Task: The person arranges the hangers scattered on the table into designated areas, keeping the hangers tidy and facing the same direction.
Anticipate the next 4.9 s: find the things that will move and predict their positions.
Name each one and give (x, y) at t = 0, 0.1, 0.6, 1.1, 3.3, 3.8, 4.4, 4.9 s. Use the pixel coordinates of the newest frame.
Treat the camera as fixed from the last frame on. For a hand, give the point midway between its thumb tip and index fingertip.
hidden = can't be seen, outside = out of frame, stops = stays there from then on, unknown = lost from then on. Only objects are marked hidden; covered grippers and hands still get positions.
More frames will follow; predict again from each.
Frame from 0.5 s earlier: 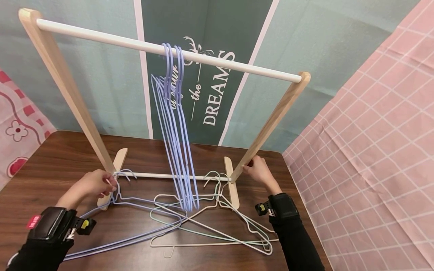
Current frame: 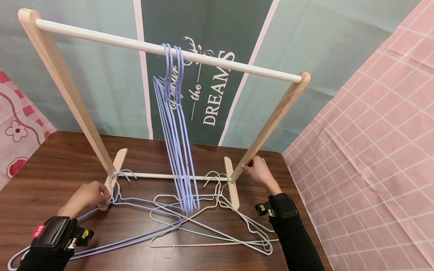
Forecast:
lavender plastic hanger: (113, 220) (113, 220) (111, 220) (110, 220) hidden hidden (111, 204) (114, 197)

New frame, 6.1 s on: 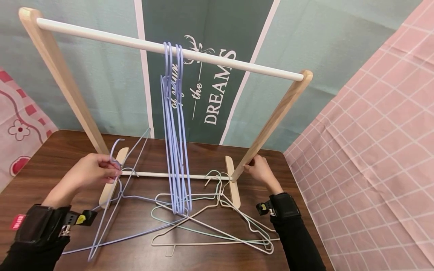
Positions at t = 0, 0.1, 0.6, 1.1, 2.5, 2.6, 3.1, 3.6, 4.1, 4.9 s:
lavender plastic hanger: (119, 184) (121, 182) (124, 172) (128, 162) (142, 139) (142, 137) (141, 132) (148, 126) (152, 121) (157, 124)
left hand: (120, 173) (122, 170) (126, 162) (129, 151) (144, 122) (143, 120) (143, 113) (150, 105) (154, 98) (159, 97)

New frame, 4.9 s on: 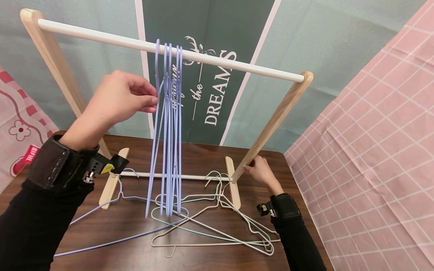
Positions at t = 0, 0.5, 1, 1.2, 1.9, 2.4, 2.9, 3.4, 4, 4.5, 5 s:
left hand: (159, 98) (160, 100) (159, 99) (159, 100) (156, 102) (147, 114) (141, 128) (137, 141) (131, 159) (127, 173) (121, 187)

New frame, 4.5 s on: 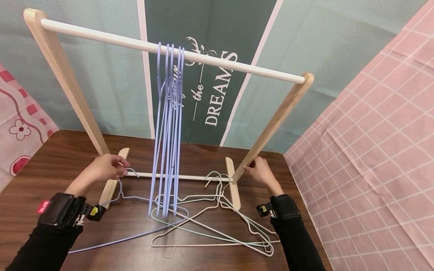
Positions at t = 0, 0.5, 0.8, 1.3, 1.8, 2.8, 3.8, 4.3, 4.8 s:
lavender plastic hanger: (119, 220) (119, 220) (119, 220) (119, 220) (118, 220) (118, 220) (118, 216) (119, 215) (118, 211)
left hand: (128, 173) (121, 187) (118, 192) (117, 198) (117, 202) (115, 203) (116, 199) (115, 199) (114, 196)

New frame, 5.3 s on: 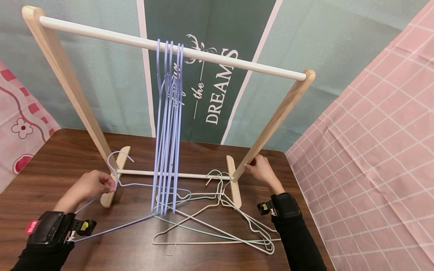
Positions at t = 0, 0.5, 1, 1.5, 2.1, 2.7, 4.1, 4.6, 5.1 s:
lavender plastic hanger: (118, 205) (117, 200) (118, 195) (119, 190) (121, 185) (122, 182) (125, 155) (125, 143) (128, 135)
left hand: (113, 192) (114, 189) (116, 188) (118, 186) (120, 179) (120, 176) (122, 151) (122, 137) (128, 130)

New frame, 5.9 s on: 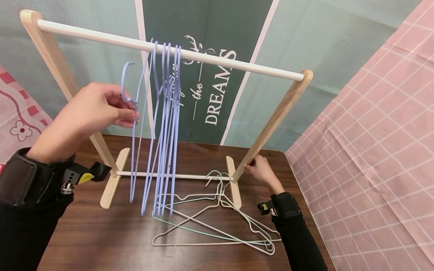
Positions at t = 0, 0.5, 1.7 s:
lavender plastic hanger: (138, 117) (146, 103) (157, 119)
left hand: (137, 113) (144, 98) (160, 95)

